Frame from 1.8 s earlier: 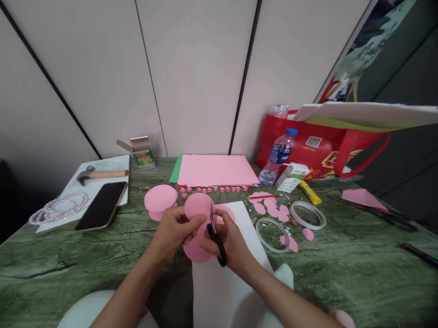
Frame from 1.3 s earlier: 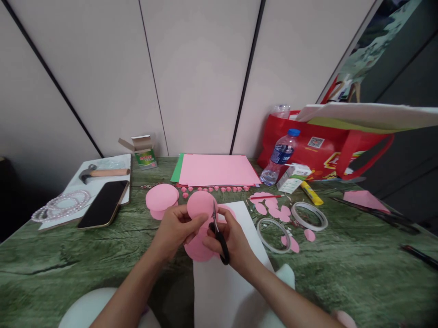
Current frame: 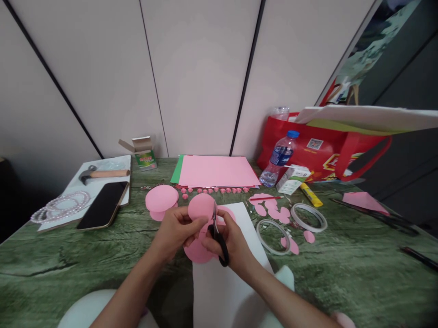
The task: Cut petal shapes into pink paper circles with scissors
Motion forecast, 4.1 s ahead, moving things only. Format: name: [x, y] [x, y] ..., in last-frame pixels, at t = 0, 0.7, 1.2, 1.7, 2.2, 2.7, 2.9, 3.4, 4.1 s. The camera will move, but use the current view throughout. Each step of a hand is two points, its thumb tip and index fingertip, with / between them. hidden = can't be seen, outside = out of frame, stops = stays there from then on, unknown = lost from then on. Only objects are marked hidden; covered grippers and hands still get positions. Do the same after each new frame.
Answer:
right hand: [200, 245]/[210, 216] [202, 240]/[212, 215] [202, 236]/[213, 215] [198, 245]/[207, 220] [199, 247]/[209, 216] [201, 240]/[211, 216] [201, 237]/[211, 216] [195, 246]/[206, 221] [199, 248]/[210, 219]

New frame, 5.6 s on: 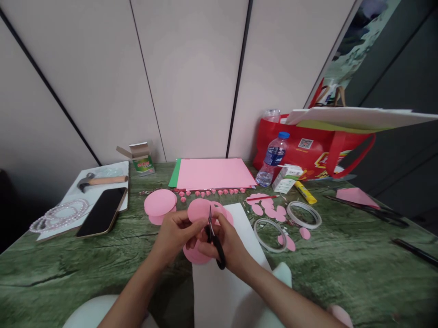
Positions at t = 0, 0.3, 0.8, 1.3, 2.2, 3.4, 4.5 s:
left hand: [207, 220]/[202, 231] [206, 220]/[199, 231] [202, 217]/[195, 231] [199, 215]/[192, 229] [205, 219]/[197, 234] [195, 210]/[192, 223] [202, 216]/[194, 234]
right hand: [196, 254]/[206, 219] [197, 251]/[206, 219] [199, 246]/[207, 220] [199, 239]/[207, 225] [198, 248]/[208, 227] [200, 241]/[206, 230] [198, 251]/[204, 232]

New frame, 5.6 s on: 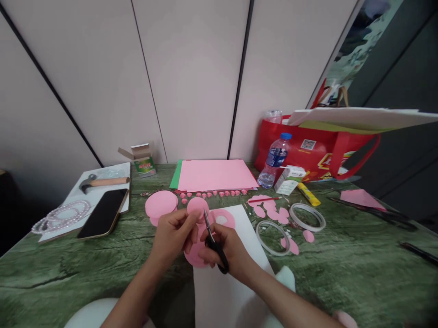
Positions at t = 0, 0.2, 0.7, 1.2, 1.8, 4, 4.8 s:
black-handled scissors: [212, 241] [212, 239] [214, 239] [214, 237] [222, 227] [259, 199] [236, 217]
pink paper circle: [198, 210] [201, 213] [201, 213] [201, 215] [211, 219] [220, 229] [220, 229]
pink paper circle: [161, 203] [161, 203] [161, 203] [161, 203] [161, 203] [160, 203] [214, 209]
left hand: [201, 213]/[198, 231] [205, 219]/[197, 239] [205, 220]/[199, 236] [203, 217]/[195, 235] [206, 225]/[200, 240] [170, 213]/[169, 214] [206, 215]/[205, 217]
right hand: [195, 256]/[204, 241] [198, 258]/[203, 234] [198, 255]/[206, 238] [201, 244]/[207, 238] [211, 225]/[212, 227] [248, 195]/[249, 190] [218, 221]/[225, 215]

